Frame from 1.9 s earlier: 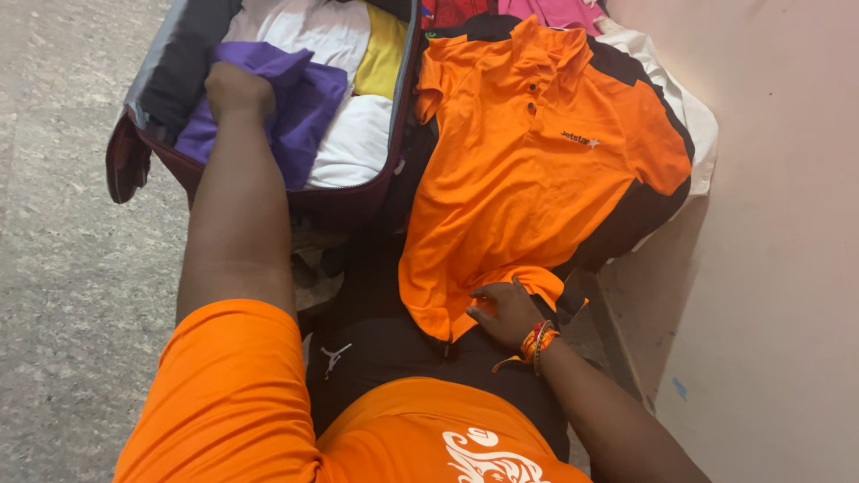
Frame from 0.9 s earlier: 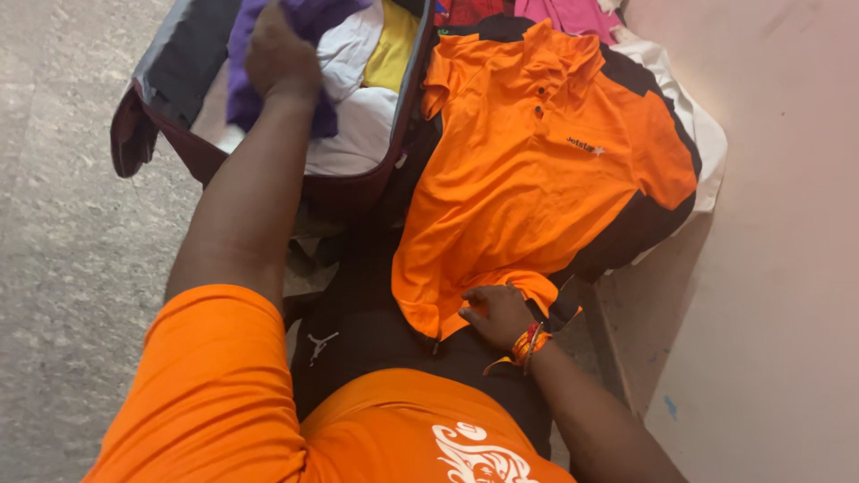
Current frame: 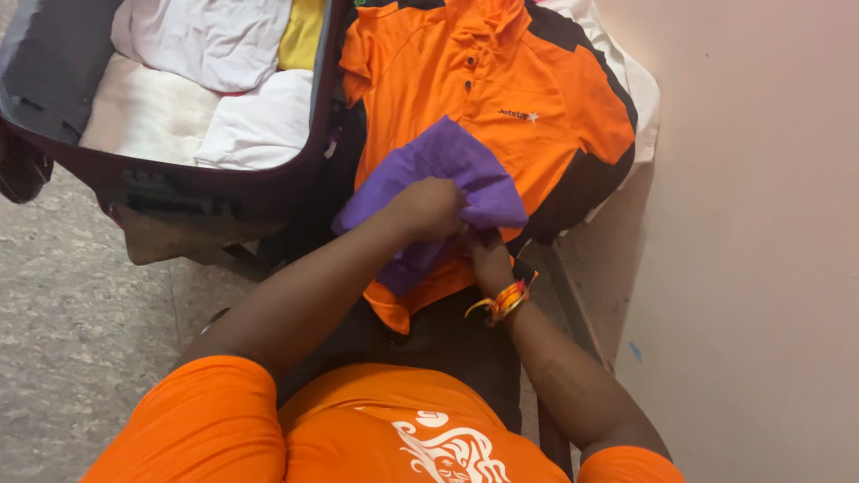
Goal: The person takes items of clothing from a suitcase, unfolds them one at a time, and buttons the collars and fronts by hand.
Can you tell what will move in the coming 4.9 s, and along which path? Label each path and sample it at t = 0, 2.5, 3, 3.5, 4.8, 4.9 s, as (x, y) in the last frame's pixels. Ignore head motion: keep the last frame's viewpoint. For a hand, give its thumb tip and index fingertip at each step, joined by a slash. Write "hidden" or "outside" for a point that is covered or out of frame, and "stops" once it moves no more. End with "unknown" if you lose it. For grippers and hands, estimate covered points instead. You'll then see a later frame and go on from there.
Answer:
purple button-up shirt: (436, 195) (478, 176) (469, 153) (451, 156) (470, 186) (471, 187)
left hand: (460, 222)/(460, 208) (492, 83)/(496, 40) (377, 100)/(378, 82) (268, 91)/(268, 74) (390, 223)/(401, 209) (389, 232)/(402, 218)
right hand: (464, 228)/(465, 219) (515, 275)/(510, 265) (473, 215)/(478, 191) (587, 175)/(595, 174) (444, 268)/(458, 234) (432, 254)/(437, 231)

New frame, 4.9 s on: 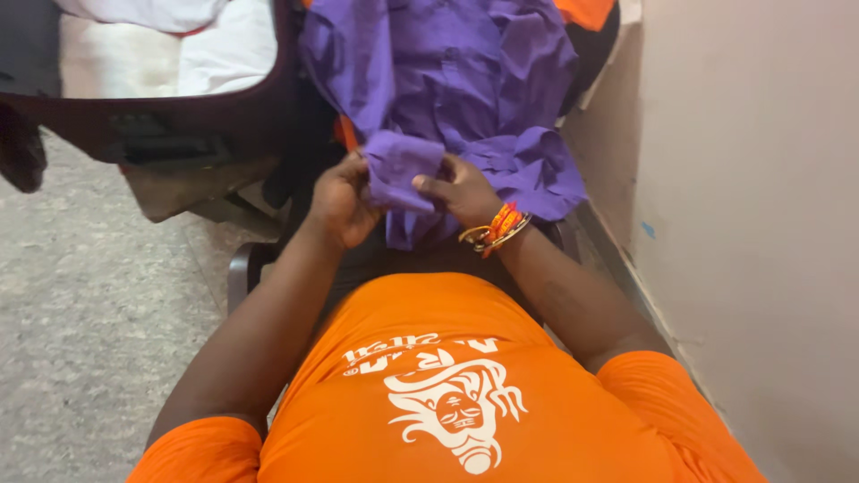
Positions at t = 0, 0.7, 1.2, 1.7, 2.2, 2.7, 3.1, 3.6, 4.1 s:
purple button-up shirt: (446, 101) (433, 112) (438, 114) (439, 113) (440, 116) (442, 113) (441, 115) (435, 116) (439, 110)
left hand: (369, 166)/(380, 149) (371, 180)/(389, 157) (374, 181)/(386, 150) (399, 204)/(390, 159) (379, 190)/(376, 163) (377, 190)/(376, 168) (400, 197)/(389, 178) (390, 198)/(386, 183) (388, 190)/(391, 176)
right hand: (418, 180)/(421, 157) (405, 202)/(414, 180) (404, 201)/(422, 171) (415, 196)/(422, 194) (412, 188)/(404, 184) (404, 197)/(413, 191) (412, 198)/(414, 191) (406, 204)/(409, 196) (425, 186)/(426, 179)

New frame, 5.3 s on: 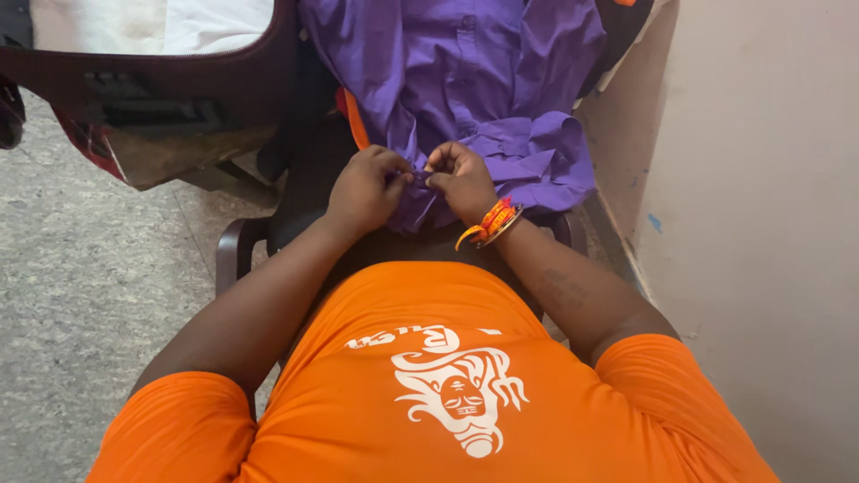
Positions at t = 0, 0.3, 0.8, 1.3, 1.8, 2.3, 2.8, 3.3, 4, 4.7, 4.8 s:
purple button-up shirt: (459, 87) (453, 86) (455, 90) (455, 91) (461, 96) (452, 92) (444, 98) stops
left hand: (407, 175)/(403, 169) (401, 172)/(401, 166) (397, 170)/(404, 166) (368, 146)/(375, 155) (353, 142)/(329, 129) (408, 170)/(395, 155) (418, 177)/(404, 165) (413, 174)/(413, 162) (381, 158)/(379, 152) (399, 177)/(394, 134) (401, 181)/(399, 137)
right hand: (427, 180)/(429, 162) (420, 178)/(418, 172) (421, 166)/(418, 167) (417, 181)/(416, 180) (507, 136)/(499, 112) (476, 131)/(479, 124) (430, 165)/(430, 142) (420, 171)/(426, 160) (437, 148)/(431, 156) (451, 148)/(443, 150) (453, 145)/(445, 148)

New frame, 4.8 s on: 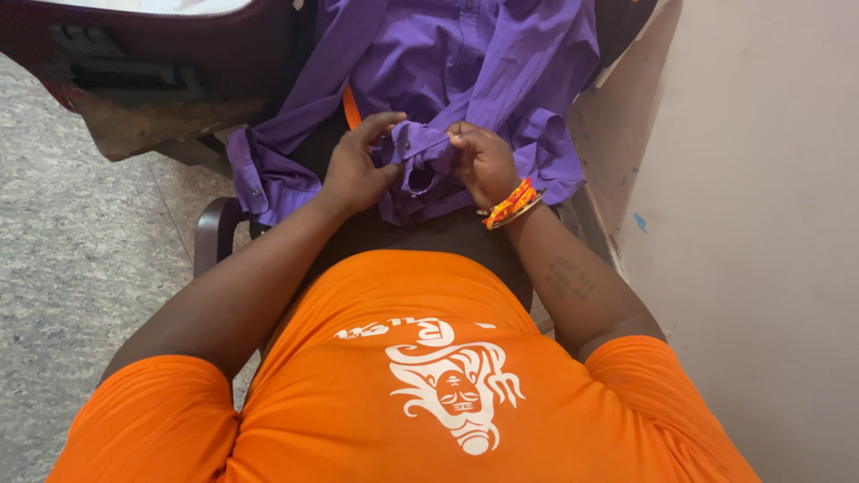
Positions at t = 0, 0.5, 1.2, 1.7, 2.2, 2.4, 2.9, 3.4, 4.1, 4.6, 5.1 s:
purple button-up shirt: (450, 85) (451, 83) (449, 80) (456, 85) (463, 73) (466, 76) (455, 84) (453, 84) (440, 94) stops
left hand: (399, 168)/(400, 122) (396, 145)/(390, 141) (397, 144)/(395, 140) (360, 114)/(349, 101) (344, 110)/(304, 57) (322, 102)/(294, 61) (429, 189)/(421, 157) (427, 189)/(425, 173) (420, 172)/(416, 151) (420, 162)/(417, 155) (400, 155)/(399, 153)
right hand: (455, 135)/(447, 138) (449, 129)/(457, 125) (418, 153)/(414, 147) (456, 153)/(455, 157) (708, 105)/(721, 108) (588, 130)/(592, 123) (475, 180)/(481, 163) (476, 186)/(486, 162) (438, 163)/(436, 156) (437, 157)/(434, 161) (445, 159)/(443, 165)

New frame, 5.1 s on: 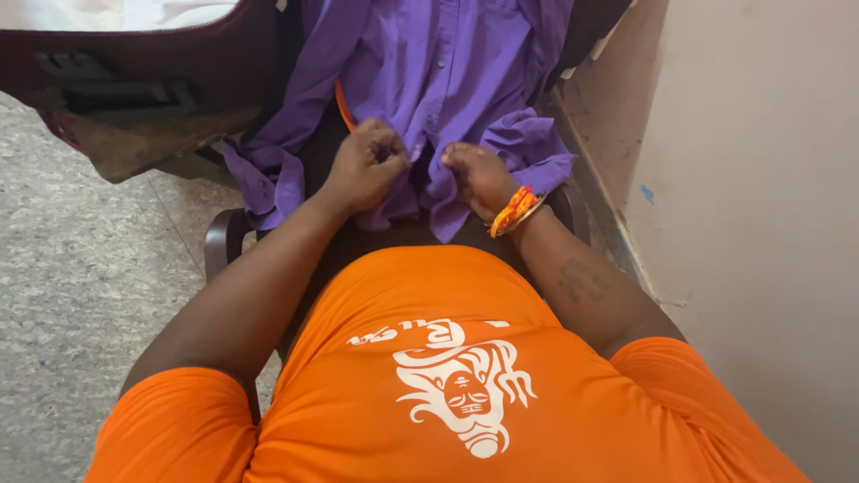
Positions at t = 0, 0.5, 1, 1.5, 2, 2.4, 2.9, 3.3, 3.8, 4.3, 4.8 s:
purple button-up shirt: (436, 97) (444, 92) (439, 96) (431, 102) (439, 106) (432, 97) (443, 103) (434, 110) (430, 110) stops
left hand: (400, 156)/(400, 155) (414, 177)/(414, 178) (420, 165)/(412, 154) (422, 163)/(420, 162) (425, 166)/(424, 160) (371, 138)/(366, 145) (412, 198)/(404, 200) (429, 171)/(419, 167) (416, 165)/(415, 166) stops
right hand: (447, 157)/(445, 163) (448, 146)/(457, 140) (444, 150)/(442, 151) (438, 154)/(436, 155) (437, 164)/(432, 165) (463, 154)/(461, 165) (452, 148)/(454, 150) (437, 164)/(434, 166) (431, 164)/(428, 168) stops

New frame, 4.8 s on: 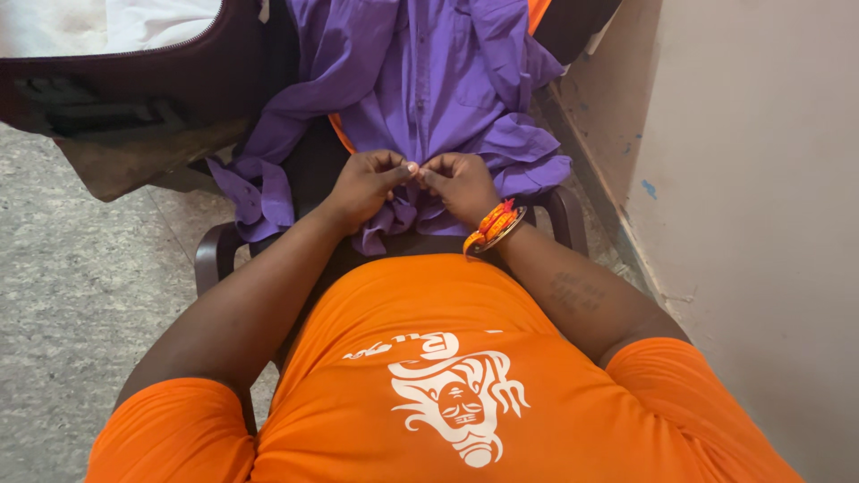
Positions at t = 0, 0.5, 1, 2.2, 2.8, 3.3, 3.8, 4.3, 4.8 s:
purple button-up shirt: (417, 117) (419, 117) (423, 120) (418, 128) (418, 129) (422, 131) (422, 133) stops
left hand: (411, 167)/(413, 176) (398, 162)/(393, 171) (414, 203)/(406, 206) (411, 175)/(410, 177) (410, 175)/(413, 177) (416, 186)/(418, 185) (372, 157)/(379, 151) (391, 185)/(393, 188) (402, 191)/(407, 196)
right hand: (419, 173)/(418, 178) (444, 155)/(441, 164) (434, 148)/(443, 142) (420, 174)/(421, 176) (421, 173)/(422, 175) (425, 166)/(424, 165) (440, 174)/(436, 174) (422, 170)/(445, 160) (423, 174)/(435, 166)

